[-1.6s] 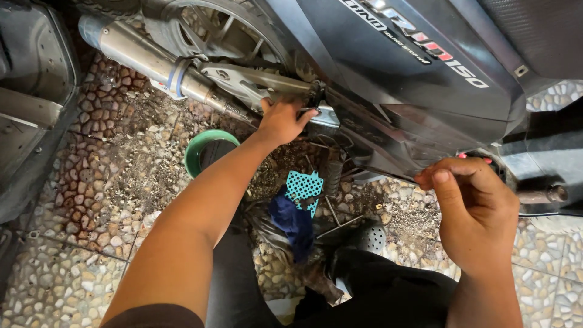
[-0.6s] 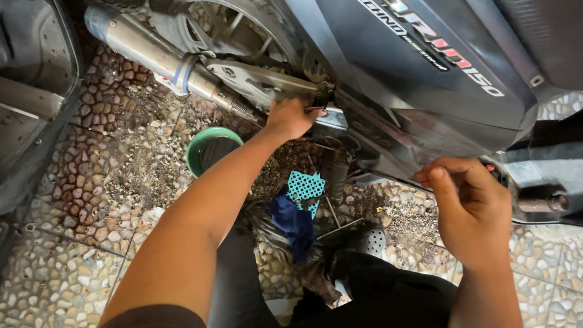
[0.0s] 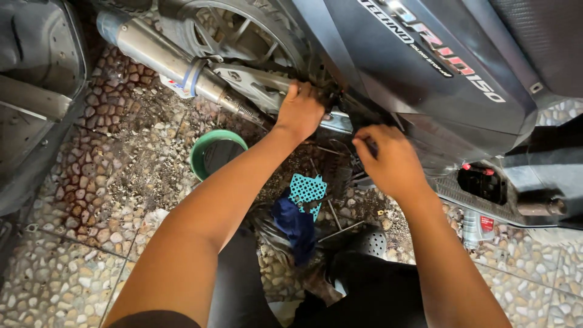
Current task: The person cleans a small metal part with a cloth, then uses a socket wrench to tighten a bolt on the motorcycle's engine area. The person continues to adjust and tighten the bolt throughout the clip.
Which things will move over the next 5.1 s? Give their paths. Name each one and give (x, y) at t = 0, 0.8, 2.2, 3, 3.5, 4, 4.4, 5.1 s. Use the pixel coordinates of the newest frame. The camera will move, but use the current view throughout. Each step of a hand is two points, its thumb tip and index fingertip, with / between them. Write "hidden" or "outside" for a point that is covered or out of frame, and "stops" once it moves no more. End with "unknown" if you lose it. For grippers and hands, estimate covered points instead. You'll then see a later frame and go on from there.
small metal wrench: (322, 108) (316, 115) (316, 116) (319, 111) (320, 114) (318, 117) (318, 113) (313, 117)
left hand: (318, 112)/(316, 102) (326, 117)/(315, 122) (326, 125)/(308, 108) (328, 115)/(311, 116) (324, 121)/(311, 101) (331, 119)/(316, 121) (328, 116)/(317, 109) (321, 123)/(311, 107)
right hand: (358, 142)/(362, 137) (360, 141)/(361, 134) (369, 129)/(367, 129) stops

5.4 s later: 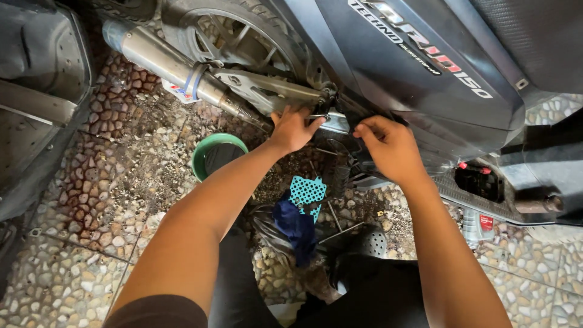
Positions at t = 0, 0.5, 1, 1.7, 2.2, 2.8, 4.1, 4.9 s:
left hand: (323, 122)/(311, 116) (325, 116)/(315, 111) (322, 119)/(317, 109) (322, 122)/(312, 108) (324, 120)/(315, 113) (323, 115)/(310, 116) (323, 118)/(310, 100) (325, 125)/(307, 114)

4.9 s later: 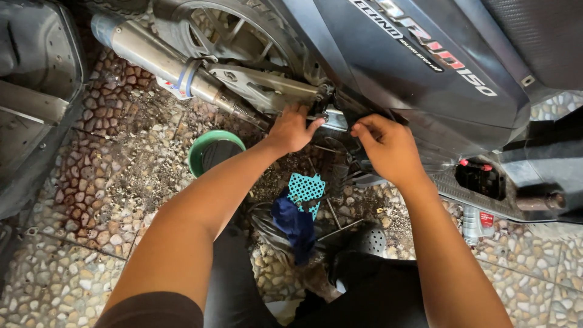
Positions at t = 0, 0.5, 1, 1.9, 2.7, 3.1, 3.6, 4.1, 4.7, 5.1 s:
left hand: (322, 122)/(303, 110) (322, 117)/(307, 110) (322, 110)/(310, 104) (317, 114)/(305, 99) (318, 114)/(314, 112) (320, 114)/(312, 121) (323, 110)/(299, 112) (323, 124)/(304, 101) (324, 115)/(310, 116) (322, 110)/(306, 117)

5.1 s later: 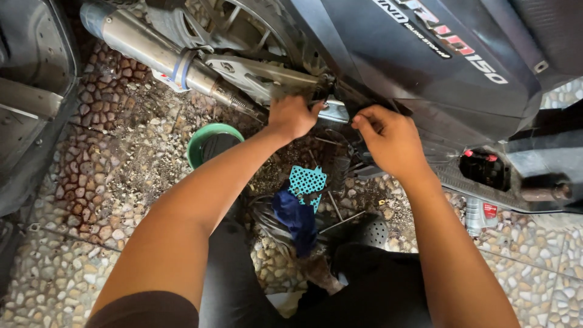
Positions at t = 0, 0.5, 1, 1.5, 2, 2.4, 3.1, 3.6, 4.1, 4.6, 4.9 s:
left hand: (322, 103)/(306, 110) (321, 105)/(304, 89) (318, 111)/(306, 101) (325, 109)/(318, 102) (325, 102)/(306, 102) (323, 104)/(310, 87) (327, 107)/(318, 97) (325, 104)/(310, 101) (324, 109)/(311, 90) (328, 109)/(319, 101) (327, 109)/(320, 110)

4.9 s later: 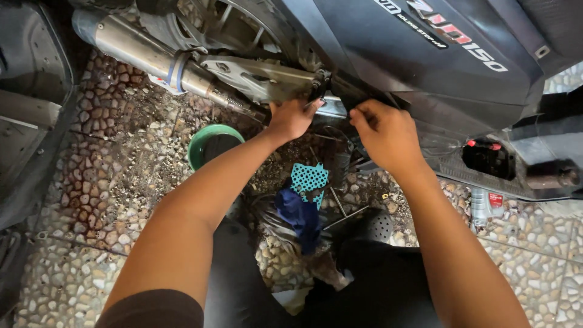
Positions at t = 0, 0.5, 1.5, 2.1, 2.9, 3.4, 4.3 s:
left hand: (321, 104)/(315, 106) (319, 99)/(296, 107) (318, 107)/(305, 95) (319, 100)/(310, 103) (316, 115)/(306, 101) (323, 107)/(312, 100) (321, 100)/(315, 101)

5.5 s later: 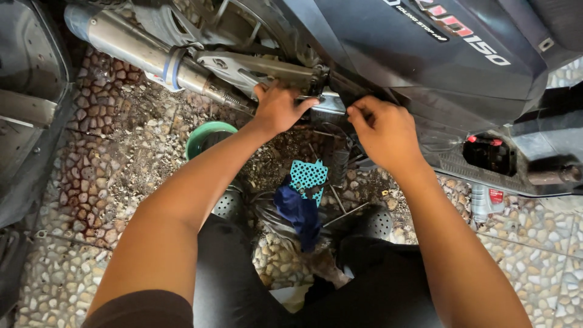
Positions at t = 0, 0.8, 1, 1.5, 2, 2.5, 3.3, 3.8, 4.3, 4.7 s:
left hand: (317, 103)/(305, 93) (319, 95)/(299, 96) (317, 94)/(296, 76) (313, 108)/(294, 95) (311, 103)/(305, 94) (315, 100)/(302, 98) (315, 98)/(301, 113) (315, 102)/(294, 84) (317, 104)/(298, 96) (319, 100)/(309, 114)

